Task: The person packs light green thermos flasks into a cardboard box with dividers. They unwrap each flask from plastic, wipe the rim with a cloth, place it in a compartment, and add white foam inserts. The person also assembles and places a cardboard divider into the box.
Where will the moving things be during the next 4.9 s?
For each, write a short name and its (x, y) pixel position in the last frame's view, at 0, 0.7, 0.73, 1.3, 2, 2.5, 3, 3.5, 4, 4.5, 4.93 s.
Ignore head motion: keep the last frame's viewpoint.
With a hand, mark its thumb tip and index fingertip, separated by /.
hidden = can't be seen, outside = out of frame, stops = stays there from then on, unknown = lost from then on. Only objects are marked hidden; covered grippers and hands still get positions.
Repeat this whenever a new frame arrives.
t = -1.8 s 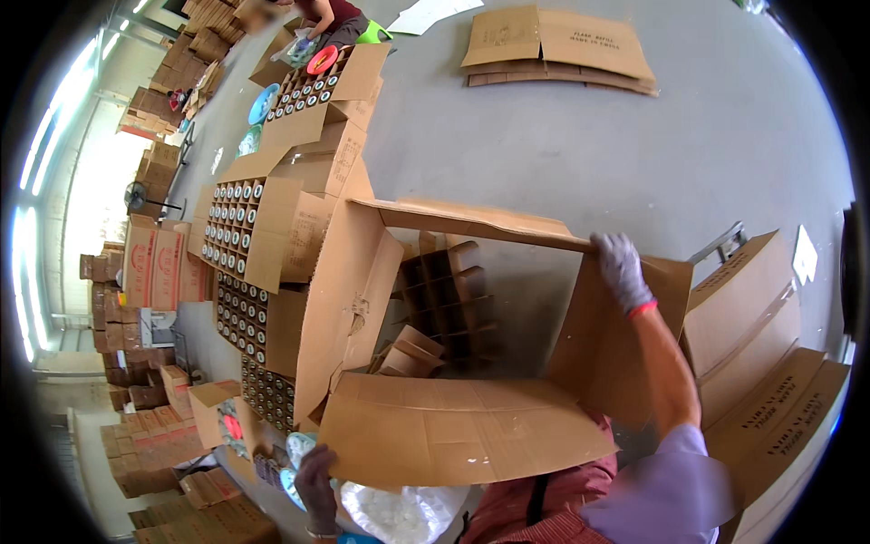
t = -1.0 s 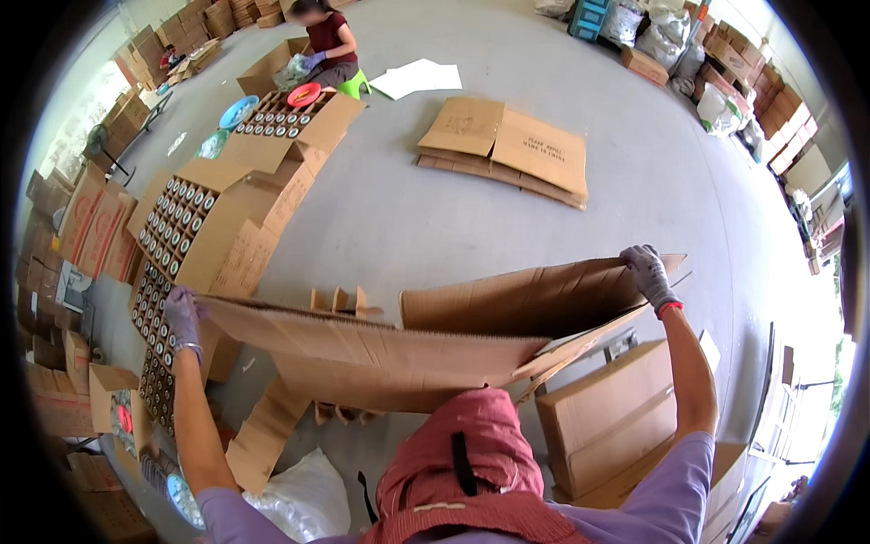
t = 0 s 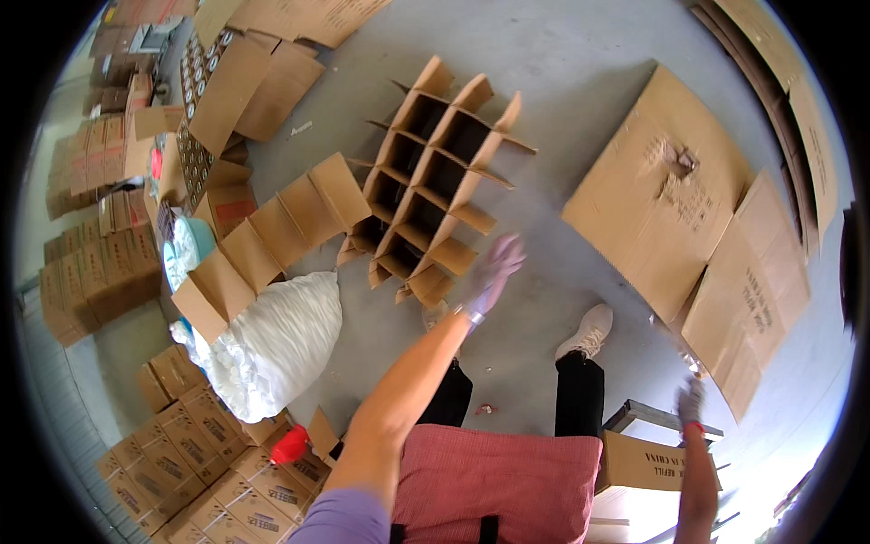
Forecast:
empty printed cardboard carton: (696, 238) (670, 214) stops
cardboard grid divider: (428, 184) (423, 189) (420, 188) (499, 287) (606, 302) (745, 293) hidden (773, 316) (692, 301) stops
collapsed cardboard divider: (272, 242) (302, 222) (299, 223) (383, 231) (401, 162) (583, 170) (836, 303) (779, 260) (700, 241) stops
left hand: (520, 252)/(516, 237) (266, 237)/(250, 219) (271, 243)/(256, 226) (448, 285)/(420, 246) (365, 214)/(365, 201) (580, 247)/(582, 235) unknown
right hand: (681, 406)/(690, 394) (474, 224)/(498, 196) (473, 228)/(495, 200) (557, 373)/(558, 338) (642, 404)/(657, 366) (655, 351)/(667, 320) unknown

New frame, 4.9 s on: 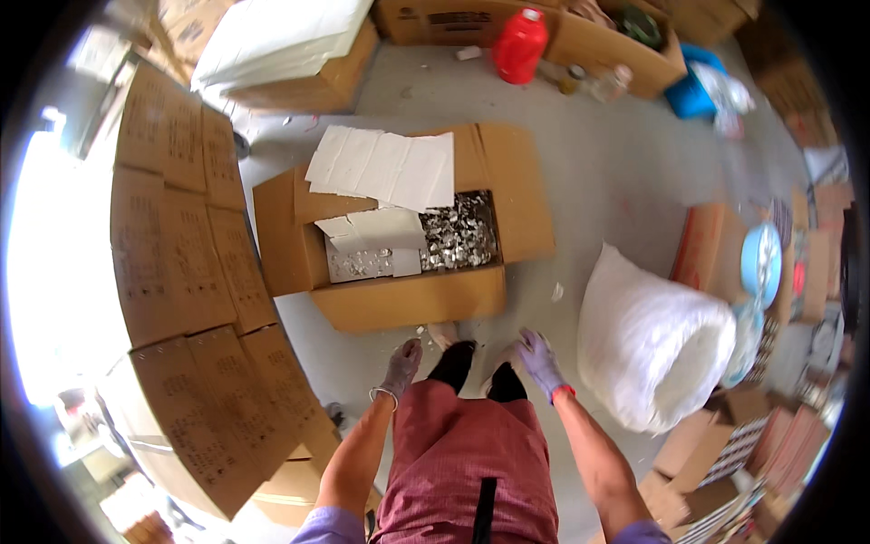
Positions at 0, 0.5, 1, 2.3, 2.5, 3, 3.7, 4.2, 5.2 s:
large white foam sheets: (383, 167) (369, 177) (382, 173) (371, 46) outside outside (295, 34) stops
torn white foam sheet: (372, 228) (372, 228) (374, 237) outside outside outside hidden hidden hidden
open cardboard box with silver shards: (405, 234) (405, 234) (405, 234) (405, 234) (405, 234) (405, 234) (404, 220) (405, 209) (394, 192)
left hand: (420, 347)/(422, 345) (405, 249)/(426, 241) (402, 264)/(405, 261) (545, 239)/(549, 215) (546, 264)/(549, 245) (568, 201)/(570, 197) (509, 212)/(501, 225) (504, 262)/(496, 287) (465, 161)/(466, 166)
right hand: (515, 344)/(521, 330) (431, 181)/(470, 165) (454, 170)/(462, 157) (480, 20)/(478, 12) outside outside (486, 188)/(471, 196) (458, 95)/(436, 83) (415, 135)/(399, 143)

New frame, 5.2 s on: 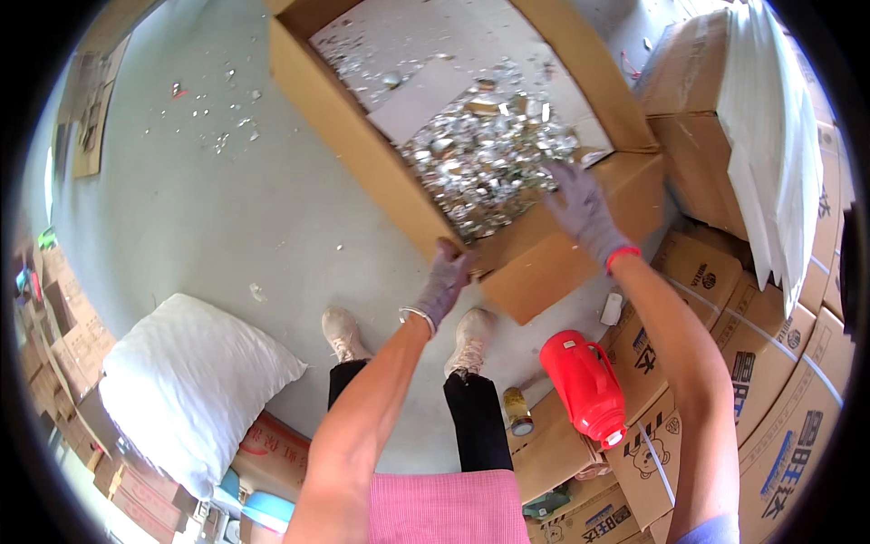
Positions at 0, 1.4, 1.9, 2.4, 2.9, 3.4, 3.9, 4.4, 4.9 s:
open cardboard box with silver shards: (462, 116) (450, 65) (259, 410) stops
left hand: (466, 251)/(462, 246) (471, 149)/(458, 138) (375, 362)/(377, 337) (397, 535)/(403, 525) outside outside outside (287, 542)/(290, 537) (268, 497)/(268, 494)
right hand: (546, 198)/(546, 167) (624, 133)/(620, 125) (602, 411)/(598, 399) (464, 506)/(462, 482) (341, 506)/(342, 493) (289, 518)/(291, 505) (313, 543)/(317, 535) (261, 524)/(264, 519) (238, 517)/(234, 512)

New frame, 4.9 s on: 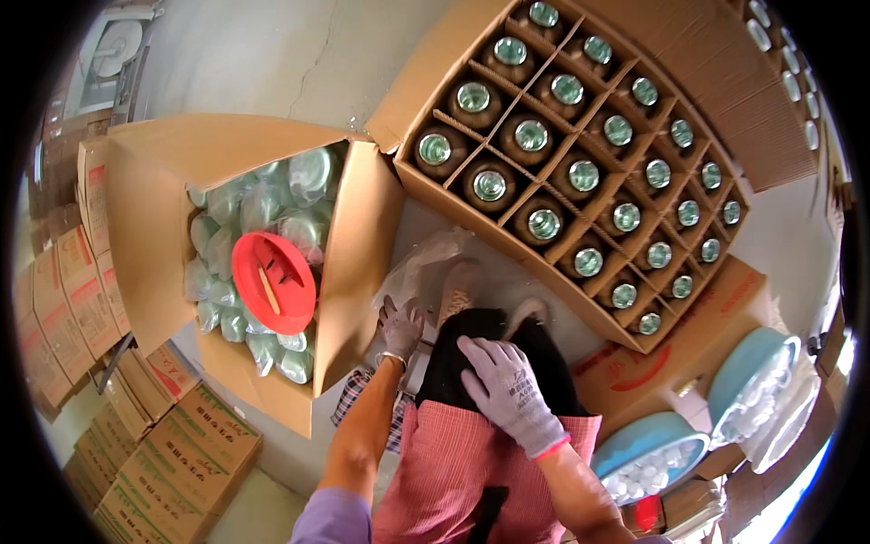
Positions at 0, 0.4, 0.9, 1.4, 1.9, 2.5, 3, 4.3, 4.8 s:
clear plastic bag: (421, 269) (459, 240) (566, 362) (554, 323) (569, 339) stops
handful of white plastic rings: hidden hidden hidden hidden hidden hidden (768, 371) (691, 205) (669, 204)
single white plastic ring: hidden hidden hidden hidden hidden hidden hidden (673, 227) (583, 164)
left hand: (423, 316)/(417, 303) (456, 270)/(462, 260) (471, 404)/(497, 389) (376, 282)/(389, 272) (413, 255)/(429, 244) (508, 358)/(516, 344) (544, 319)/(555, 303) (666, 220)/(664, 226) (565, 169)/(576, 160)
right hand: (472, 376)/(473, 345) (482, 339)/(497, 307) (509, 371)/(525, 351) (552, 348)/(564, 339) (567, 378)/(584, 362) (713, 433)/(723, 439) (749, 366)/(782, 353) (688, 215)/(706, 199) (660, 226)/(680, 208)

